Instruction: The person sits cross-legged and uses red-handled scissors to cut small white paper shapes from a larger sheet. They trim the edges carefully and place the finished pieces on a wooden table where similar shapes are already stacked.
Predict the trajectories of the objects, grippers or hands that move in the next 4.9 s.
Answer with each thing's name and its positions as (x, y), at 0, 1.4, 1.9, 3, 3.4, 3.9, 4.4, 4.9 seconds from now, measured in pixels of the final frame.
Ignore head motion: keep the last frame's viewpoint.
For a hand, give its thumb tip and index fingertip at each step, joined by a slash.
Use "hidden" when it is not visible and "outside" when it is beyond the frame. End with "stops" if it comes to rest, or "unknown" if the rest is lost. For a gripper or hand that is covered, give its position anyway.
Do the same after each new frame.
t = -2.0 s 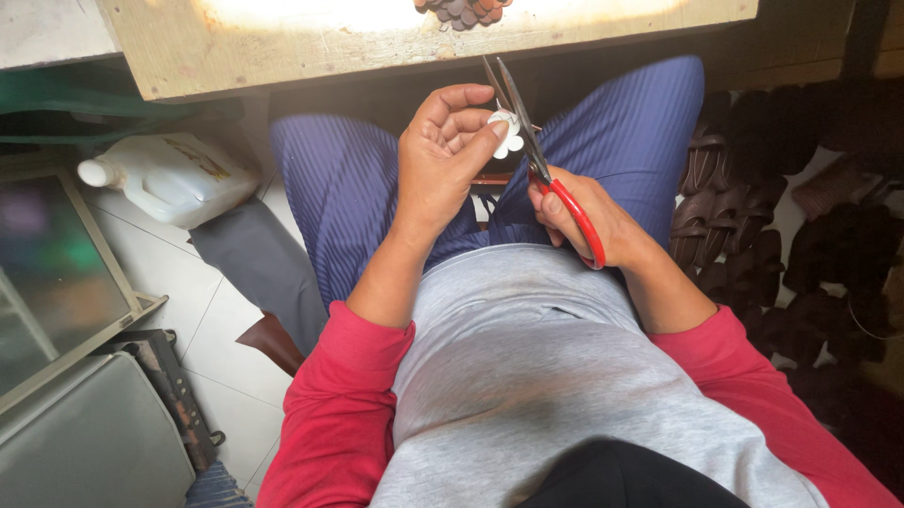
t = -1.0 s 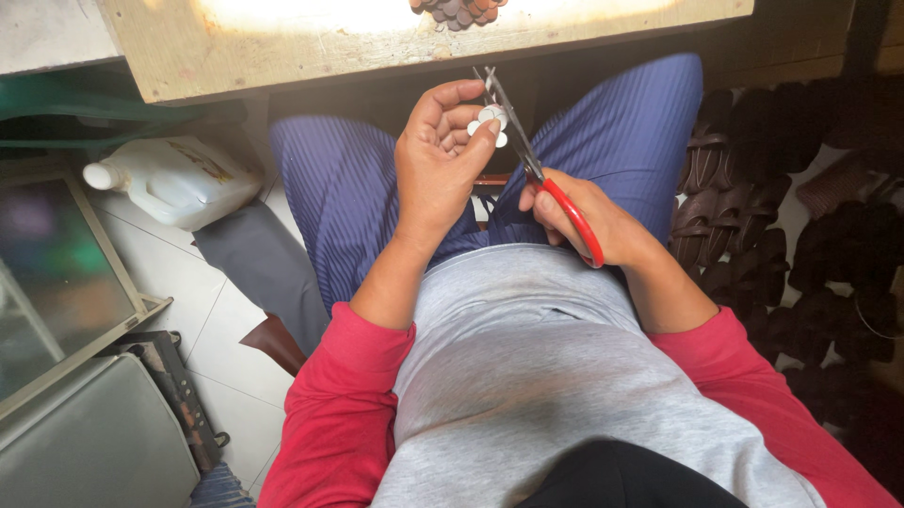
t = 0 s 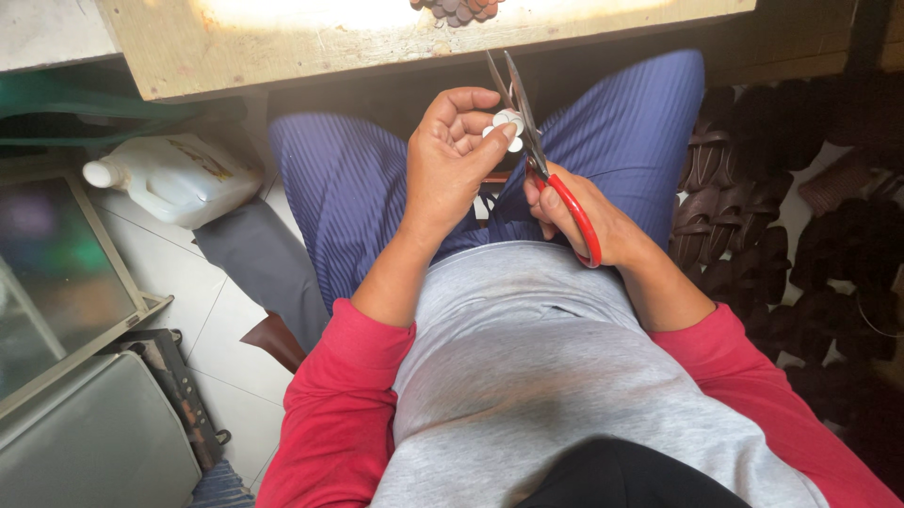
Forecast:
white flower cutout: (504, 130) (490, 120) (501, 115) (495, 114) (492, 113) (499, 116) (502, 116) (512, 106)
left hand: (509, 128)/(493, 97) (482, 114)/(461, 81) (501, 122)/(480, 90) (487, 119)/(463, 78) (478, 114)/(454, 75) (490, 117)/(468, 80) (491, 116)/(474, 83) (508, 117)/(497, 93)
right hand: (544, 188)/(531, 202) (541, 191)/(547, 216) (539, 189)/(531, 199) (538, 198)/(545, 215) (534, 200)/(546, 217) (538, 194)/(531, 208) (537, 191)/(543, 213) (548, 178)/(520, 191)

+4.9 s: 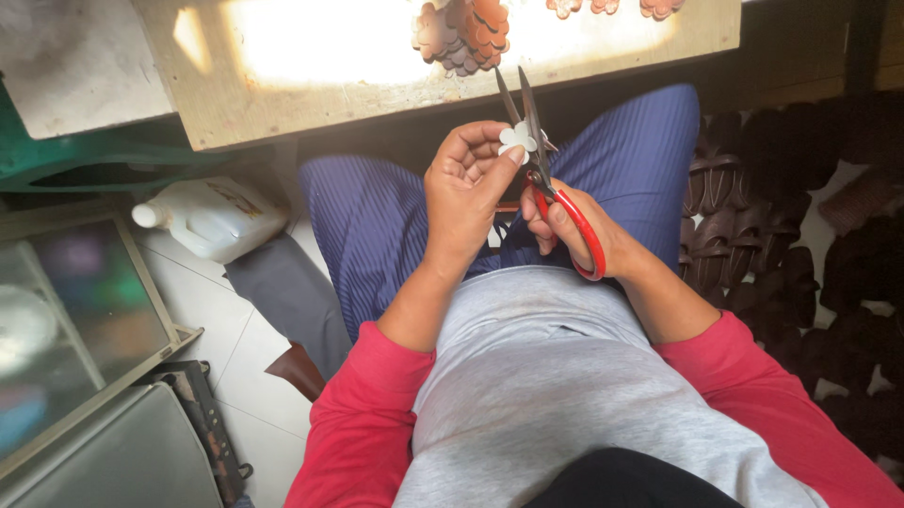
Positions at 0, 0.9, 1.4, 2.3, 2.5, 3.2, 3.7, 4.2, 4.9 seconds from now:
white flower cutout: (518, 141) (523, 148) (518, 149) (514, 159) (510, 159) (502, 151) (501, 160) (493, 157) (482, 152)
left hand: (515, 151)/(504, 130) (520, 157)/(513, 162) (516, 146)/(510, 136) (514, 158)/(505, 136) (510, 157)/(502, 137) (501, 156)/(484, 121) (504, 163)/(490, 126) (495, 161)/(482, 129) (480, 154)/(465, 124)
right hand: (553, 204)/(529, 217) (552, 212)/(526, 214) (546, 212)/(529, 220) (548, 212)/(530, 220) (549, 215)/(536, 223) (541, 213)/(535, 224) (544, 215)/(531, 220) (543, 215)/(537, 226) (533, 218)/(536, 231)

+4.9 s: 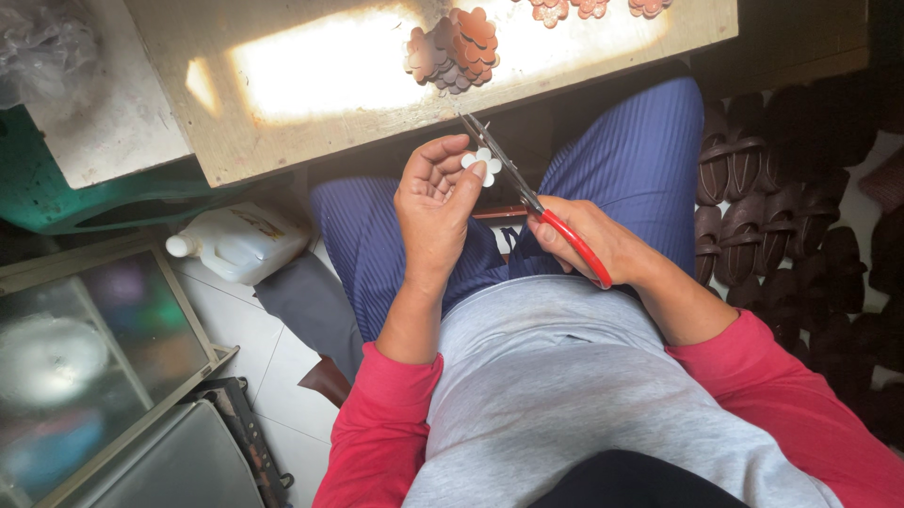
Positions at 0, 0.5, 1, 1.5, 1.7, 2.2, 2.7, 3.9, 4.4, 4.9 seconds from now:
red-handled scissors: (531, 199) (529, 197) (529, 181) (487, 146) (486, 134) (495, 134) (500, 137) (500, 142) (503, 150) (521, 189)
white flower cutout: (482, 165) (474, 161) (471, 147) (360, 55) (326, 1) outside outside outside outside hidden
white piece with traced flower outline: hidden hidden hidden hidden hidden hidden hidden (362, 21) (368, 7) (471, 144)
pile of uncut traced pieces: hidden hidden hidden outside outside outside outside (419, 0) stops
left hand: (479, 168)/(462, 140) (467, 163)/(453, 139) (461, 155)/(454, 133) (364, 57)/(357, 40) outside outside (425, 3)/outside (368, 21)/outside (364, 4)/outside (463, 150)/(450, 136)
right hand: (535, 228)/(542, 239) (533, 223)/(545, 239) (536, 207)/(533, 225) (497, 167)/(496, 190) (498, 154)/(494, 180) (507, 154)/(502, 180) (509, 159)/(504, 181) (500, 165)/(505, 180) (502, 177)/(502, 182) (523, 222)/(504, 213)

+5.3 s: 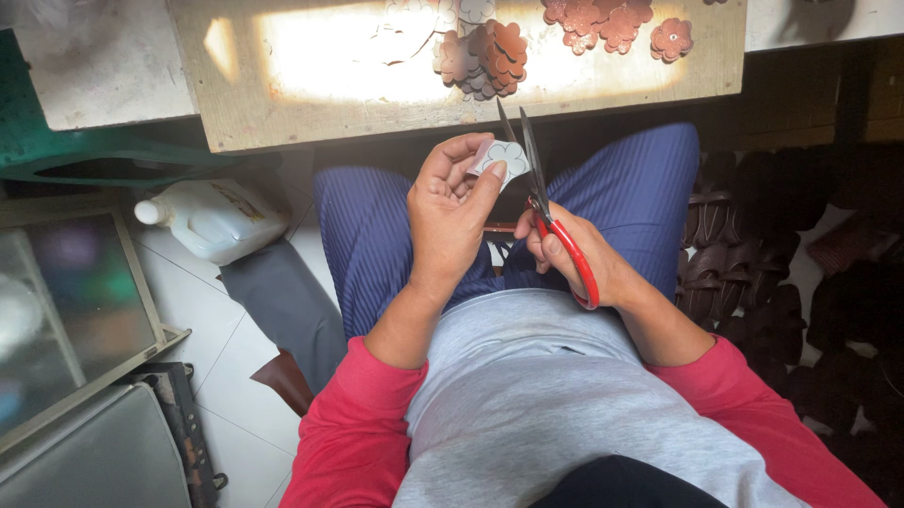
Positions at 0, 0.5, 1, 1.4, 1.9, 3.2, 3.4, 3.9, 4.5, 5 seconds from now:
white piece with traced flower outline: (501, 159) (506, 169) (497, 172) (496, 172) (489, 174) (508, 169) (506, 168) (505, 162) (509, 155) (514, 156)
left hand: (499, 170)/(487, 139) (504, 176)/(497, 145) (499, 178)/(492, 145) (497, 178)/(492, 148) (492, 176)/(485, 150) (520, 174)/(504, 146) (519, 174)/(503, 146) (509, 171)/(492, 141) (518, 172)/(499, 137) (516, 177)/(501, 141)
right hand: (547, 237)/(521, 234) (548, 244)/(535, 242) (544, 246)/(548, 252) (541, 244)/(549, 253) (542, 249)/(559, 255) (546, 239)/(539, 236) (548, 239)/(541, 239) stops

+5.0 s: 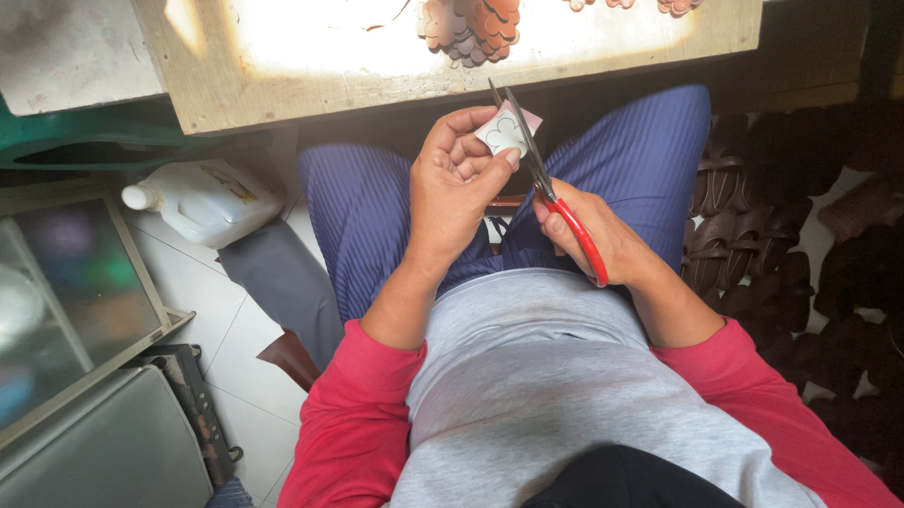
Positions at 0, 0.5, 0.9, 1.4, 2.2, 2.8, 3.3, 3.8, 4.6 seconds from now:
white piece with traced flower outline: (508, 130) (509, 128) (508, 129) (505, 130) (510, 138) (516, 142) (522, 151) (529, 149) (518, 148)
left hand: (511, 153)/(495, 113) (501, 150)/(483, 111) (493, 148)/(476, 116) (485, 143)/(470, 116) (499, 143)/(490, 130) (515, 153)/(509, 133) (522, 154)/(516, 148) (533, 157)/(529, 153) (519, 150)/(513, 147)
right hand: (548, 219)/(544, 221) (543, 222)/(550, 227) (541, 224)/(552, 230) (537, 224)/(555, 235) (543, 220)/(537, 223) (570, 210)/(527, 223) (561, 214)/(527, 218) (562, 217)/(532, 211) (553, 217)/(546, 219)

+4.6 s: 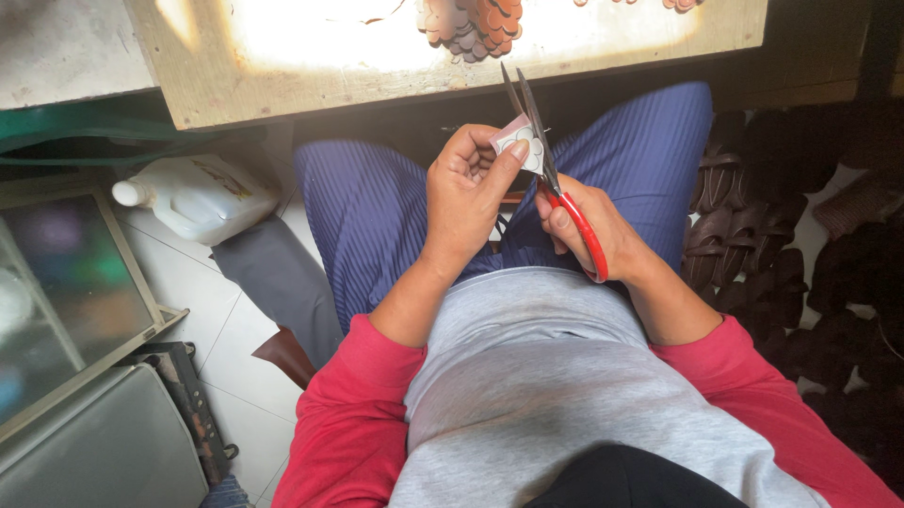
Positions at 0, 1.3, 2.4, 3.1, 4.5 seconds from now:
white piece with traced flower outline: (518, 145) (505, 152) (511, 141) (513, 140) (503, 135)
left hand: (520, 147)/(514, 144) (504, 147)/(502, 128) (517, 152)/(503, 121) (517, 151)/(507, 123) (488, 143)/(469, 112)
right hand: (554, 215)/(546, 217) (553, 220)/(547, 226) (547, 215)/(531, 214) (550, 215)/(530, 212) (542, 225)/(553, 234)

